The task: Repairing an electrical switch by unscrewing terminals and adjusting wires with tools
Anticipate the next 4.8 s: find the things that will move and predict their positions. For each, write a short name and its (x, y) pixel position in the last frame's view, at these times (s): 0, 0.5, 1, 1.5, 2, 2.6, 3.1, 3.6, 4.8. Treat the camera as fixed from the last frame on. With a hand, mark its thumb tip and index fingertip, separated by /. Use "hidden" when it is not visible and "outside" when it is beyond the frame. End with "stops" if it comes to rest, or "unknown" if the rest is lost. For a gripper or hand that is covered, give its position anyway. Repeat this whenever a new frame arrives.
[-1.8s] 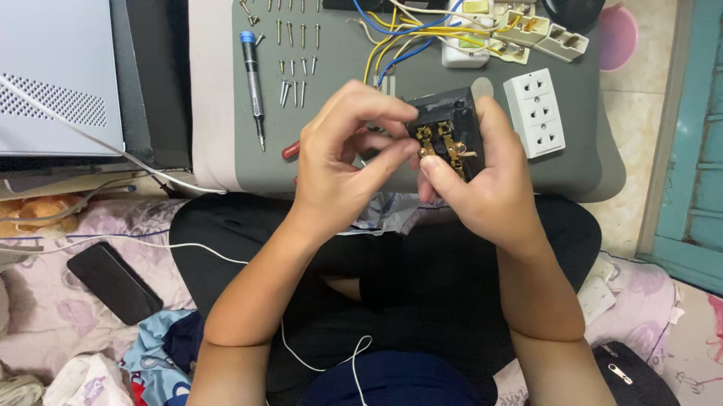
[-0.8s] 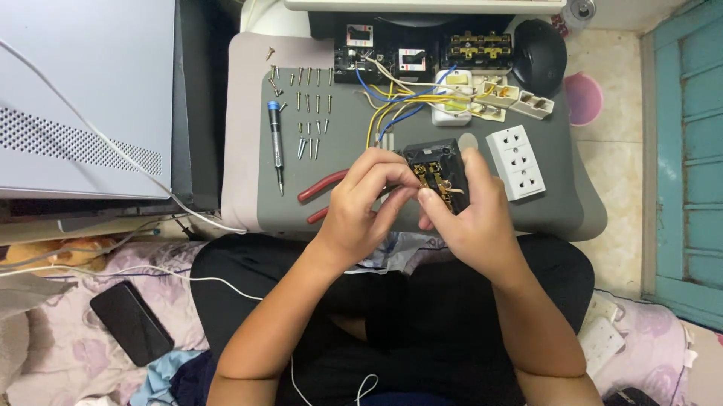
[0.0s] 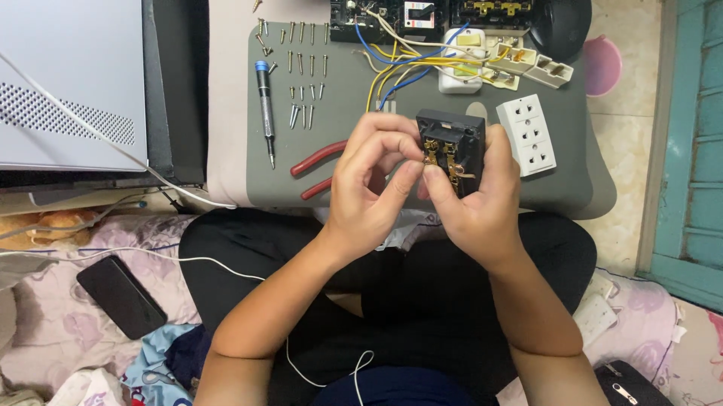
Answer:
black socket block with brass terminals: (452, 152) (474, 129) (516, 115) (511, 115) (512, 115) (513, 117) (511, 115) (517, 114) (508, 123)
black-handled screwdriver: hidden (407, 144) (406, 136) (410, 148) (410, 147) (414, 150) (418, 153) (422, 156) (417, 168)
left hand: (420, 162)/(420, 161) (394, 153)/(392, 140) (381, 157)/(373, 142) (384, 162)/(370, 153) (384, 164)/(370, 155) (388, 172)/(377, 162) (399, 174)/(397, 153) (406, 172)/(410, 145) (411, 182)/(414, 164)
right hand: (435, 156)/(459, 153) (457, 136)/(469, 126) (493, 125)/(514, 114) (489, 126)/(509, 118) (489, 126)/(511, 117) (491, 123)/(509, 115) (487, 123)/(508, 119) (493, 124)/(514, 115) (483, 132)/(503, 120)

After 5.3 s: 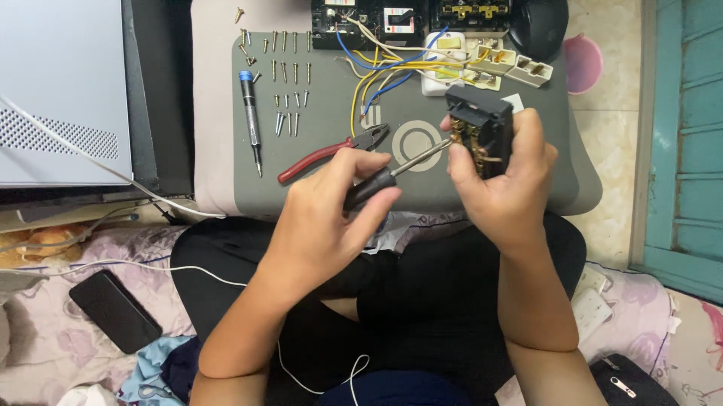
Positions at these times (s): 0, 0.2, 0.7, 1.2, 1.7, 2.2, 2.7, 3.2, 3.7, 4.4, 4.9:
black socket block with brass terminals: (481, 131) (488, 126) (486, 129) (482, 126) (481, 128) (469, 127) (461, 128) (464, 126) (458, 128) (436, 145) (421, 154)
black-handled screwdriver: (392, 175) (401, 171) (400, 175) (393, 174) (395, 173) (386, 167) (382, 169) (387, 167) (386, 167) (368, 165) (372, 173)
left hand: (391, 192)/(388, 167) (397, 185)/(399, 171) (394, 194)/(392, 176) (389, 186)/(387, 163) (389, 181)/(390, 158) (393, 187)/(371, 158) (377, 173)/(395, 158) (387, 171)/(384, 165) (389, 168)/(393, 163) (418, 173)/(406, 156) (401, 169)/(397, 168)
right hand: (454, 141)/(479, 129) (462, 137)/(485, 134) (460, 140)/(485, 131) (459, 135)/(477, 115) (458, 138)/(476, 121) (448, 139)/(474, 122) (445, 133)/(467, 131) (452, 130)/(474, 126) (445, 134)/(469, 127) (437, 146)/(430, 109) (434, 148)/(430, 133)

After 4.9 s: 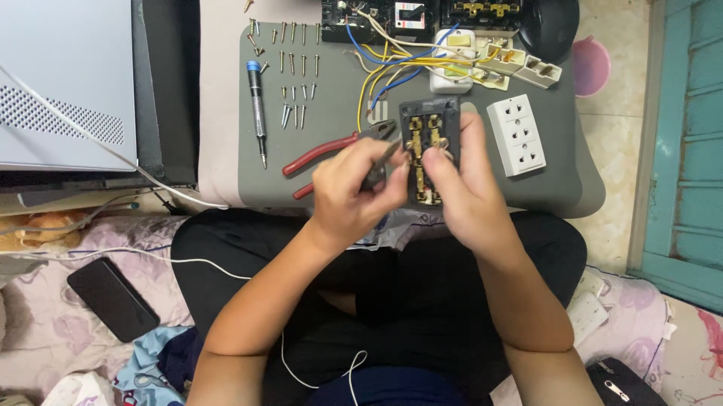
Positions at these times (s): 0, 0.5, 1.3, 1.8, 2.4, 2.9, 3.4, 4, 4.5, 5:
black socket block with brass terminals: (430, 149) (459, 128) (447, 137) stops
black-handled screwdriver: (378, 167) (328, 155) (336, 88) (339, 93) (346, 101) stops
short white wire: hidden hidden (493, 125) (441, 147) (407, 178) (425, 174) (402, 179) (420, 194) (411, 193) (418, 191)
left hand: (408, 165)/(404, 164) (364, 145)/(361, 147) (329, 120)/(332, 74) (353, 119)/(366, 94) (403, 177)/(392, 179) (355, 162)/(358, 163) (395, 173)/(385, 175) (420, 201)/(419, 201) (418, 193)/(404, 191) (412, 187)/(411, 184)
right hand: (441, 145)/(438, 130) (447, 133)/(457, 143) (485, 125)/(464, 134) (434, 149)/(416, 164) (406, 173)/(408, 194) (433, 183)/(423, 187) (413, 183)/(404, 188) (422, 196)/(409, 210) (419, 201)/(411, 208) (426, 190)/(413, 197)

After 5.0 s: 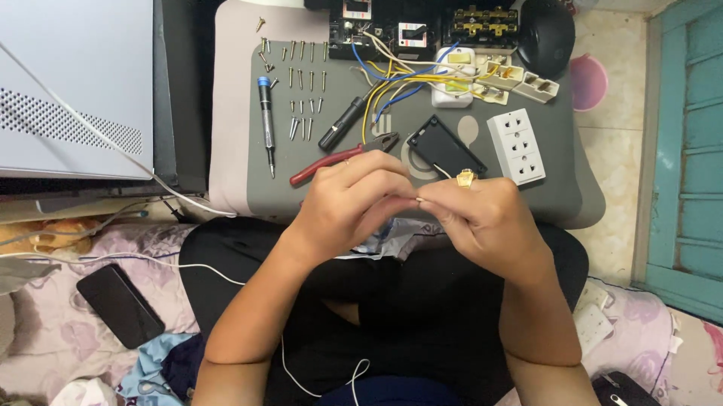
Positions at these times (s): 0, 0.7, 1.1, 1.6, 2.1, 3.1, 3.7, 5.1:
red-handled pliers: (354, 156) (354, 156) (362, 165) (384, 143) (392, 144) (420, 178) (416, 196) (407, 204)
short white wire: (420, 200) (474, 158) (478, 157) (496, 150) (492, 149) (460, 169) (463, 178) (453, 218)
left hand: (415, 195)/(414, 193) (357, 191)/(342, 153) (346, 195)/(333, 171) (375, 159)/(350, 168) (392, 152)/(394, 119) (401, 170)/(391, 169) (385, 176)/(369, 191) (397, 203)/(359, 204)
right hand: (429, 199)/(416, 205) (473, 154)/(449, 169) (478, 154)/(460, 164) (498, 149)/(478, 148) (494, 145)/(479, 148) (460, 176)/(457, 181) (460, 199)/(452, 198) (440, 196)/(439, 210)

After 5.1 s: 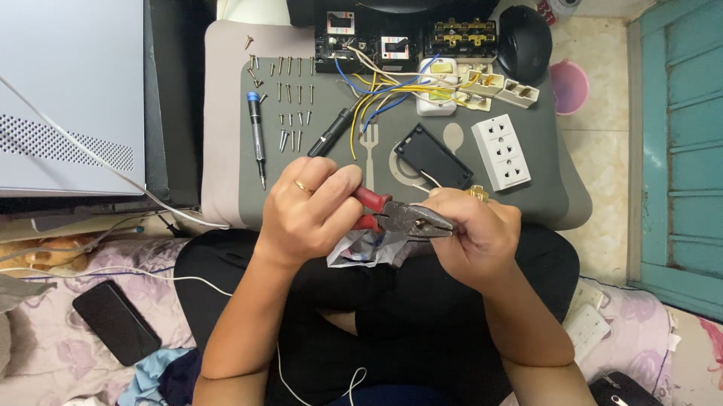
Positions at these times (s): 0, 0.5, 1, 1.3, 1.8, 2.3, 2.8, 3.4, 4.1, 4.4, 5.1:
short white wire: (435, 223) (432, 223) (435, 224) (435, 224) (435, 224) (435, 225) (431, 237) (433, 224) (434, 220) (436, 219) (469, 188)
left hand: (380, 211)/(345, 213) (378, 172)/(360, 187) (384, 171)/(364, 186) (375, 183)/(348, 207) (365, 176)/(350, 205) (379, 169)/(360, 190) (369, 189)/(344, 214) (383, 181)/(363, 186) (361, 178)/(346, 210) (381, 166)/(360, 182) (369, 169)/(357, 194)
right hand: (422, 203)/(421, 216) (427, 218)/(422, 212) (424, 216)/(416, 215) (422, 209)/(416, 218) (417, 209)/(415, 216) (432, 221)/(418, 218) (419, 202)/(418, 220) (428, 213)/(418, 219) (416, 201)/(418, 216) (425, 206)/(420, 212) (419, 201)/(424, 217)

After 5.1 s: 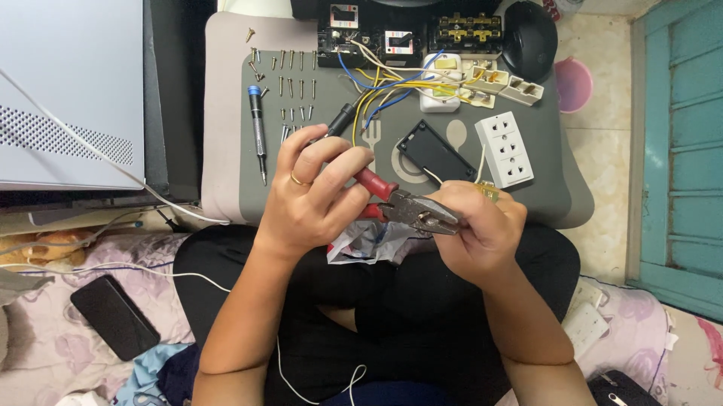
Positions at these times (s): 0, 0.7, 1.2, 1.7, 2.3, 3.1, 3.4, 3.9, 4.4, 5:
red-handled pliers: (384, 201) (382, 202) (393, 196) (401, 190) (269, 92) (259, 89) (358, 145) (378, 159) (383, 158) (389, 171)
short white wire: (474, 186) (466, 181) (459, 185) (463, 204) (444, 175) (455, 159) (491, 153) (462, 176) (468, 170) (465, 176)
left hand: (373, 166)/(360, 191) (374, 180)/(349, 205) (383, 187)/(369, 196) (403, 191)/(388, 198) (254, 151)/(271, 118) (245, 146)/(261, 100) (362, 153)/(353, 134) (380, 168)/(369, 148) (385, 160)/(378, 139) (372, 157)/(368, 172)
right hand: (424, 199)/(429, 215) (414, 198)/(418, 206) (431, 195)/(444, 210) (436, 192)/(453, 200) (406, 191)/(429, 159) (445, 153)/(438, 152) (499, 153)/(491, 156) (467, 160)/(440, 142) (469, 167)/(451, 164) (469, 174)/(463, 178)

